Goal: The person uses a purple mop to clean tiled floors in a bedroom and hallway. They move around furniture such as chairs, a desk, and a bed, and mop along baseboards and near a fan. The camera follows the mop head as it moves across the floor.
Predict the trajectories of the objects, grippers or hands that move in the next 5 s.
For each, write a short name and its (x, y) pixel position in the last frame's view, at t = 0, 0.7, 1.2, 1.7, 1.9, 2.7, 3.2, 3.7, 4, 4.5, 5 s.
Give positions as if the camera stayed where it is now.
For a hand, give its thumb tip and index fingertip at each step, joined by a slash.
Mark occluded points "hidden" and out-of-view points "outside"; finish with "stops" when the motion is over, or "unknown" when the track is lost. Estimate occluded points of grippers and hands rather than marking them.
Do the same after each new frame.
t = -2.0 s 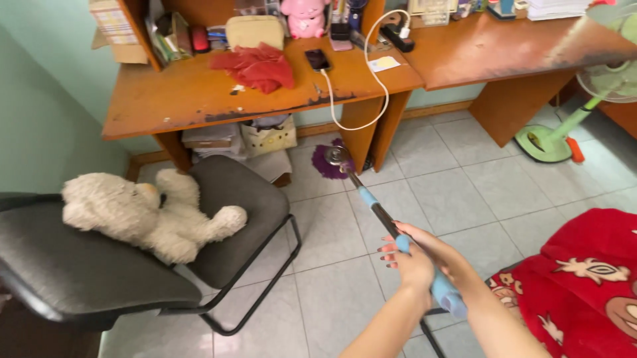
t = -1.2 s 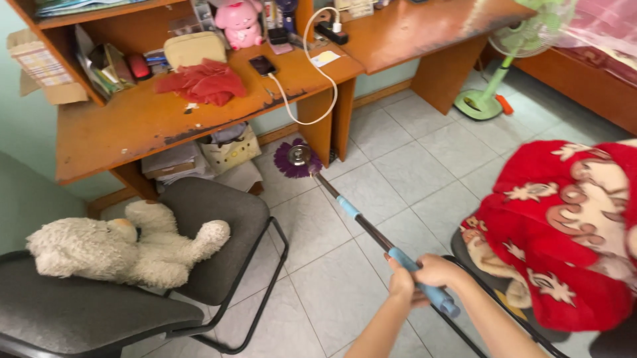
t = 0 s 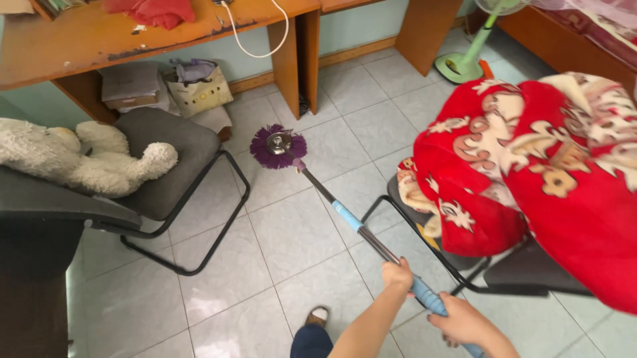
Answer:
purple mop with blue-grip metal handle: (346, 215) (285, 130) (324, 165) (365, 228) (361, 225) (295, 138) (313, 154) (373, 237) (406, 261) (331, 188) (256, 154)
left hand: (403, 255)/(396, 265) (316, 168)/(315, 178) (371, 199)/(364, 212) (431, 263)/(421, 270) (421, 257)/(412, 267) (332, 176)/(334, 184) (356, 192)/(358, 196) (448, 277)/(445, 289) (480, 320)/(466, 324) (351, 239)/(349, 248) (228, 203)/(229, 203)
right hand: (430, 318)/(434, 313) (320, 194)/(322, 191) (396, 239)/(391, 232) (487, 334)/(477, 326) (469, 324)/(466, 318) (340, 193)/(339, 194) (373, 219)/(379, 219) (491, 356)/(496, 355) outside (320, 274)/(325, 278) (261, 181)/(257, 192)

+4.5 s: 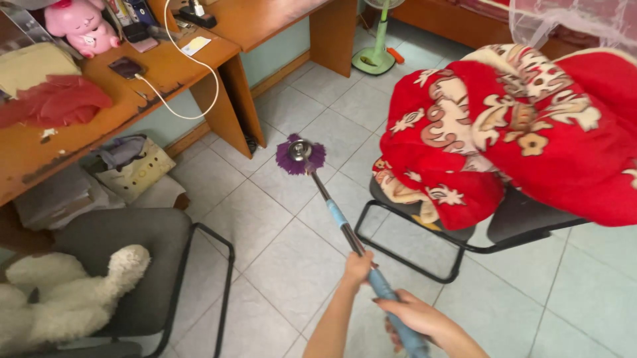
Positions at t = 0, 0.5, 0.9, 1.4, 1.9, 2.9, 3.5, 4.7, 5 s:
purple mop with blue-grip metal handle: (336, 213) (247, 210) (220, 197) (225, 166) (198, 165) (158, 189) (229, 182) (281, 179) (238, 176)
left hand: (371, 251)/(372, 260) (240, 272)/(240, 271) (187, 260)/(190, 259) (201, 225)/(197, 216) (136, 215)/(146, 215) (44, 226)/(59, 220) (132, 191)/(137, 185) (198, 185)/(213, 179) (136, 176)/(157, 166)
right hand: (376, 302)/(379, 303) (266, 235)/(265, 248) (208, 212)/(209, 224) (204, 179)/(203, 181) (188, 180)/(185, 186) (141, 195)/(134, 200) (218, 183)/(216, 193) (268, 180)/(264, 188) (220, 170)/(215, 179)

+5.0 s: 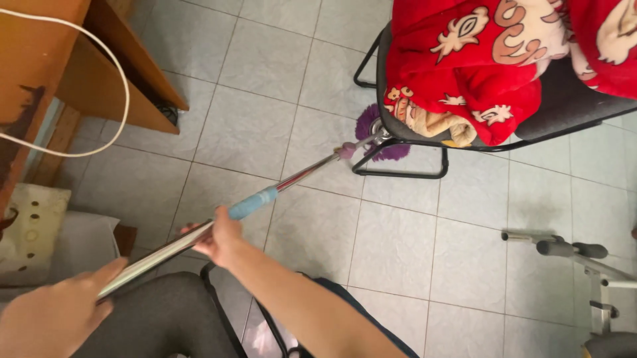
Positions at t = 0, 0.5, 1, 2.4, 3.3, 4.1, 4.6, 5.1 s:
purple mop with blue-grip metal handle: (253, 203) (291, 175) (311, 176) (312, 303) (445, 298) (550, 290) (549, 255) (528, 194)
left hand: (108, 307)/(122, 263) (186, 252)/(192, 222) (224, 258)/(228, 226) outside outside (554, 273)/(538, 262) (548, 241)/(534, 245) (513, 177)/(513, 183)
right hand: (223, 209)/(216, 222) (262, 179)/(258, 189) (286, 185)/(282, 193) (288, 323)/(292, 311) (479, 340)/(466, 317) outside/(633, 325) outside/(621, 279) outside/(617, 209)

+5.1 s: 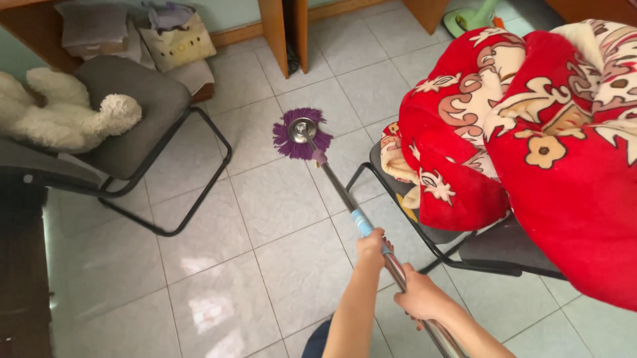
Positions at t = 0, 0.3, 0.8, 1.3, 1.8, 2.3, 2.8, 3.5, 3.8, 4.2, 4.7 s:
purple mop with blue-grip metal handle: (362, 223) (384, 226) (395, 280) outside (211, 355) (64, 341) (11, 326) outside outside outside outside
left hand: (384, 231)/(381, 235) (404, 230)/(406, 236) (413, 268)/(410, 273) (328, 329)/(330, 336) (243, 324)/(245, 330) (100, 322)/(119, 312) outside outside outside outside outside
right hand: (402, 295)/(395, 280) (448, 294)/(435, 282) (496, 343)/(474, 332) outside outside outside (70, 346)/(63, 346) outside outside outside outside

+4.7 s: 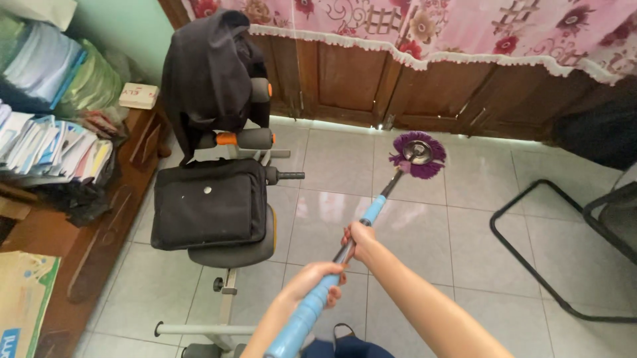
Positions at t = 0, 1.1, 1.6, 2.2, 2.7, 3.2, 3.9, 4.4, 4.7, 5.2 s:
purple mop with blue-grip metal handle: (373, 210) (261, 272) (319, 268) (429, 252) (467, 195) (481, 134) (534, 96) (526, 88) (482, 94) (429, 114)
left hand: (343, 269)/(347, 268) outside/(218, 335) outside/(302, 319) (403, 325)/(414, 284) (434, 242)/(441, 211) (439, 152)/(447, 138) (493, 102)/(499, 97) (485, 91)/(488, 91) (442, 97)/(450, 98) (381, 117)/(387, 114)
right hand: (350, 231)/(348, 228) (244, 302)/(239, 299) (298, 279)/(302, 281) (394, 256)/(402, 260) (427, 207)/(433, 211) (443, 149)/(446, 150) (497, 112)/(497, 113) (488, 107)/(490, 108) (447, 116)/(447, 115) (402, 129)/(393, 132)

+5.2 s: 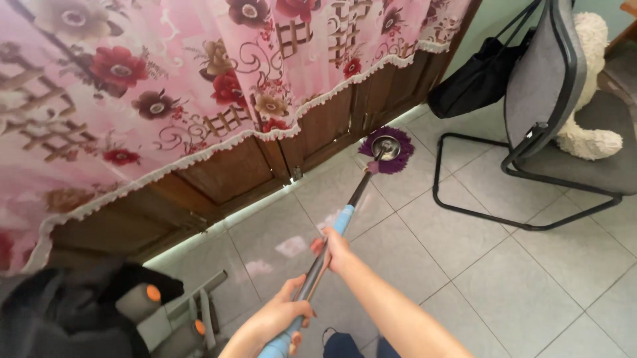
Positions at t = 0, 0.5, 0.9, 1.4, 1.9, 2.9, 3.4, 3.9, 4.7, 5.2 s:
purple mop with blue-grip metal handle: (342, 220) (404, 265) (413, 336) outside outside outside outside outside outside outside
left hand: (308, 315)/(308, 279) outside/(406, 348) outside outside outside outside unknown
right hand: (322, 230)/(316, 238) (381, 269)/(385, 274) (387, 336)/(391, 341) outside outside outside outside outside outside outside

